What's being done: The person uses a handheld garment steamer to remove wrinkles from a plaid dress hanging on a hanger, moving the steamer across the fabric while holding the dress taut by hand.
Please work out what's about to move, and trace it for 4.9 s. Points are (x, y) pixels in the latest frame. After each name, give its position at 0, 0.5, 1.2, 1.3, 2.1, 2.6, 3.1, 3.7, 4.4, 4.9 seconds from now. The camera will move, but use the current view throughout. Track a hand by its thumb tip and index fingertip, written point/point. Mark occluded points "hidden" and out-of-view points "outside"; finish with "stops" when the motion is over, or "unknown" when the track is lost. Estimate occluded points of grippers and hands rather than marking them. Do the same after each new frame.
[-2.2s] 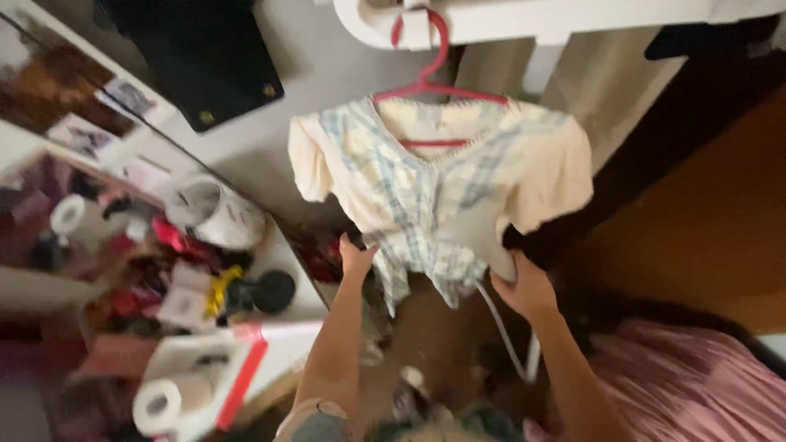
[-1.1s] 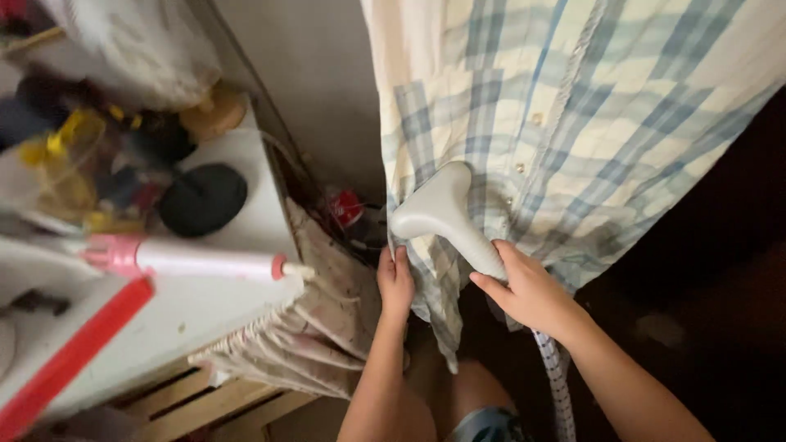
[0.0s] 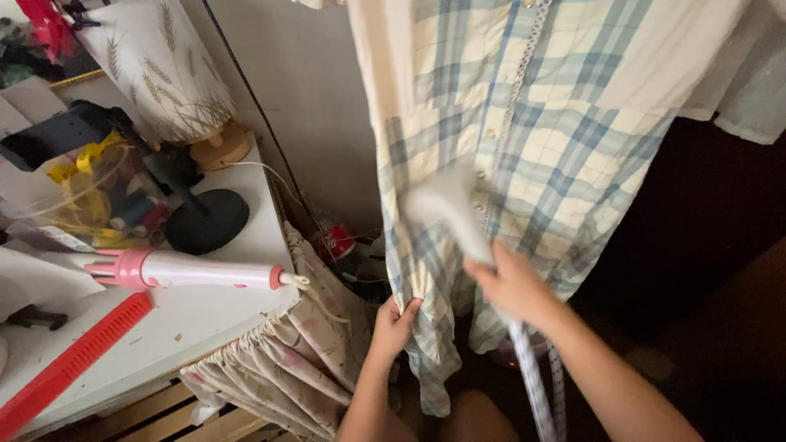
blue and cream plaid dress: (510, 153) (506, 167) (517, 174) (516, 178) (505, 185) (475, 179) (480, 177) (485, 151) (485, 198) (506, 203)
white garment steamer wand: (452, 211) (468, 167) (436, 229) (421, 269) (433, 255) (558, 220) (518, 241) (508, 196) (640, 260) (587, 287)
left hand: (418, 300)/(421, 294) (408, 299)/(409, 288) (408, 322)/(409, 319) (412, 327)/(413, 322) (415, 340)/(419, 338) (380, 332)/(392, 324) (428, 339)/(422, 322) (451, 342)/(442, 320) (457, 386)/(462, 373) (506, 413)/(510, 401)
right hand: (464, 262)/(478, 260) (478, 229)/(494, 225) (461, 287)/(481, 280) (446, 317)/(465, 309) (453, 300)/(469, 293) (567, 288)/(579, 278) (536, 303)/(553, 296) (518, 263)/(537, 255) (644, 330)/(654, 325) (593, 356)/(614, 348)

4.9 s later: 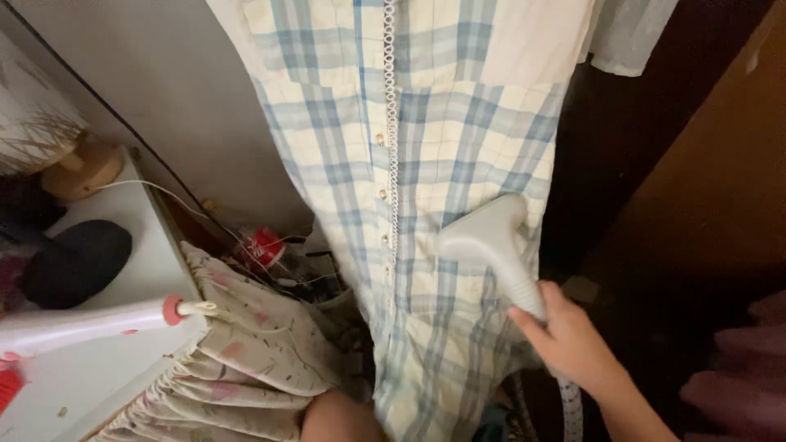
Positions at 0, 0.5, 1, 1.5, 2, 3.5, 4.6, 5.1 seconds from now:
blue and cream plaid dress: (418, 178) (414, 171) (396, 164) (384, 164) (419, 188) (389, 176) (421, 183) (401, 184)
white garment steamer wand: (495, 243) (470, 118) (455, 137) (453, 205) (565, 254) (487, 194) (509, 305) (504, 300)
left hand: (459, 377)/(462, 365) (465, 384)/(467, 371) (459, 385)/(461, 369) (450, 390)/(453, 375) (426, 382)/(442, 372) (461, 367)/(481, 370) (510, 364)/(509, 361) (507, 370)/(507, 370)
right hand: (510, 306)/(529, 292) (473, 192)/(502, 186) (463, 200)/(494, 188) (469, 254)/(493, 253) (579, 321)/(595, 311) (506, 250)/(529, 247) (519, 337)/(540, 336) (514, 334)/(532, 335)

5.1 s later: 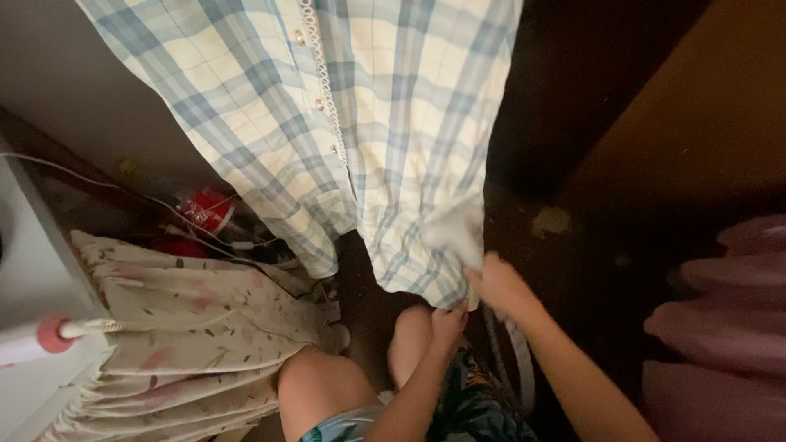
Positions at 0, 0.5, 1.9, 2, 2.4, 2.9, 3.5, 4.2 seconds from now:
blue and cream plaid dress: (344, 110) (338, 116) (371, 125) (356, 127) (335, 126) (362, 136) (375, 147) (397, 116)
white garment steamer wand: (458, 233) (454, 171) (421, 205) (415, 235) (394, 195) (429, 226) (403, 256) (421, 224)
left hand: (465, 299)/(465, 298) (467, 297)/(467, 300) (408, 286)/(407, 282) (404, 288)/(403, 282) (406, 296)/(404, 292) (376, 299)/(372, 293) (367, 301)/(366, 301) (334, 247)/(313, 240)
right hand: (468, 268)/(486, 266) (461, 218)/(484, 220) (433, 249)/(445, 241) (428, 268)/(439, 257) (411, 241)/(428, 233) (444, 267)/(458, 251) (436, 291)/(441, 270) (454, 275)/(464, 251)

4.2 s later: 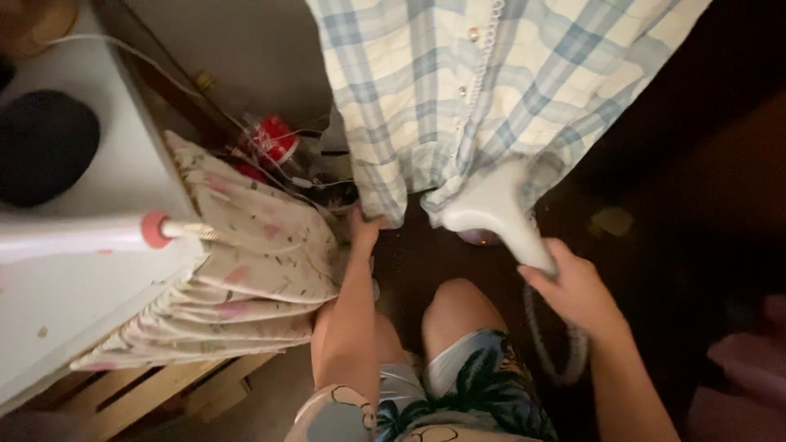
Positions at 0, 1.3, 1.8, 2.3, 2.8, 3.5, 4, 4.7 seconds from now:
blue and cream plaid dress: (479, 86) (491, 79) (488, 67) (496, 97) (471, 102) (484, 101) (489, 102) (482, 96)
white garment steamer wand: (497, 209) (392, 223) (434, 158) (477, 184) (428, 218) (432, 227) (434, 236) (523, 201)
left hand: (379, 210)/(358, 198) (405, 259)/(402, 252) (337, 270)/(358, 243) (354, 278)/(385, 241) (439, 263)/(439, 259) (449, 265)/(449, 258) (451, 262)/(450, 253) (377, 247)/(385, 237)
right hand: (523, 270)/(536, 248) (412, 245)/(423, 240) (463, 201)/(470, 197) (501, 235)/(505, 230) (450, 259)/(471, 252) (447, 260)/(469, 253) (444, 267)/(460, 263) (557, 257)/(560, 249)

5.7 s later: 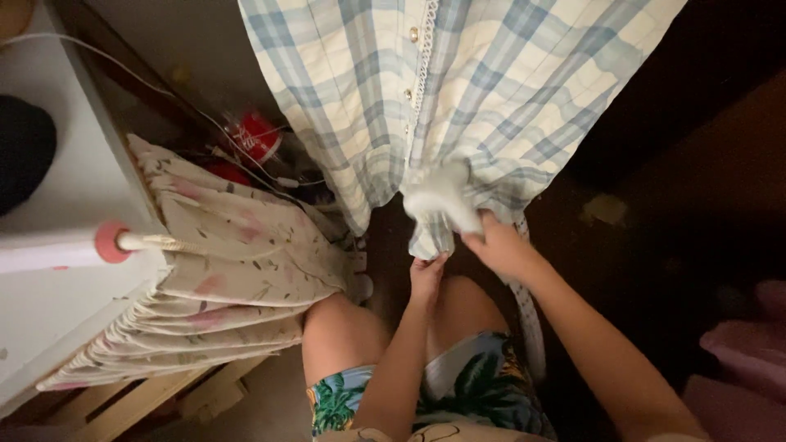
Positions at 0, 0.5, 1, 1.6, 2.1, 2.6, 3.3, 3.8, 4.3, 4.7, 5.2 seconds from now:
blue and cream plaid dress: (436, 98) (423, 97) (437, 100) (424, 92) (416, 97) (428, 61) outside (432, 94) (441, 117) (408, 119) (409, 122)
white garment steamer wand: (443, 198) (448, 179) (471, 206) (456, 153) (498, 209) (496, 127) (475, 65) (539, 151) (475, 232) (458, 237) (537, 177)
left hand: (444, 254)/(438, 242) (448, 261)/(441, 252) (392, 250)/(404, 243) (427, 273)/(425, 266) (348, 270)/(367, 252) (444, 273)/(441, 262) (425, 258)/(424, 252) (348, 277)/(396, 251) (457, 278)/(453, 267) (456, 279)/(451, 269) (367, 266)/(385, 252)
right hand: (467, 235)/(482, 224) (470, 222)/(485, 214) (494, 243)/(509, 239) (477, 207)/(493, 194) (522, 257)/(531, 252) (507, 191)/(528, 184) (486, 140)/(514, 124) (556, 210)/(573, 206) (489, 267)/(507, 266) (474, 268)/(492, 268) (552, 233)/(566, 238)

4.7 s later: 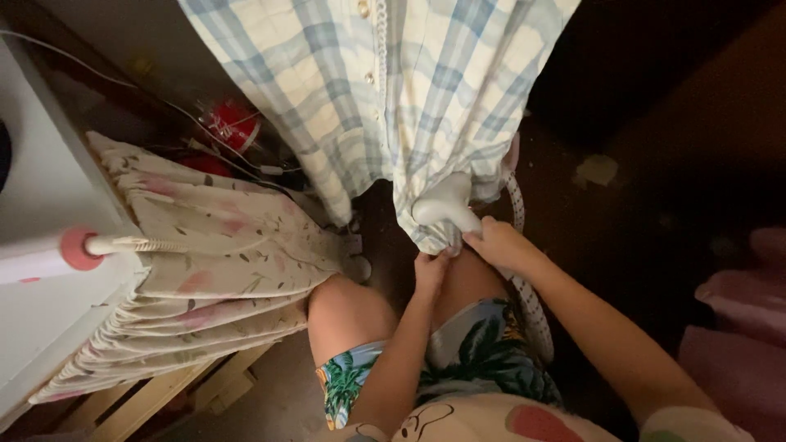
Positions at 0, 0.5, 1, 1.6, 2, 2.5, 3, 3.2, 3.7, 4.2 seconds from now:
blue and cream plaid dress: (381, 86) (382, 89) (406, 77) (385, 73) (369, 86) (351, 84) (381, 36) outside outside outside
white garment steamer wand: (447, 205) (520, 132) (516, 168) (470, 213) (476, 171) (481, 116) (505, 188) (540, 133) outside outside
left hand: (451, 248)/(445, 239) (359, 244)/(376, 229) (446, 247)/(454, 237) (459, 248)/(455, 240) (459, 243)/(456, 241) (469, 251)/(464, 254) (454, 248)/(435, 242) (446, 200)/(408, 186) (450, 161)/(439, 154) (456, 157)/(446, 150)
right hand: (466, 234)/(485, 233) (539, 188)/(555, 192) (535, 218)/(551, 222) (488, 246)/(506, 242) (491, 213)/(506, 207) (494, 168)/(513, 162) (518, 235)/(535, 233) (550, 205)/(566, 195) outside outside

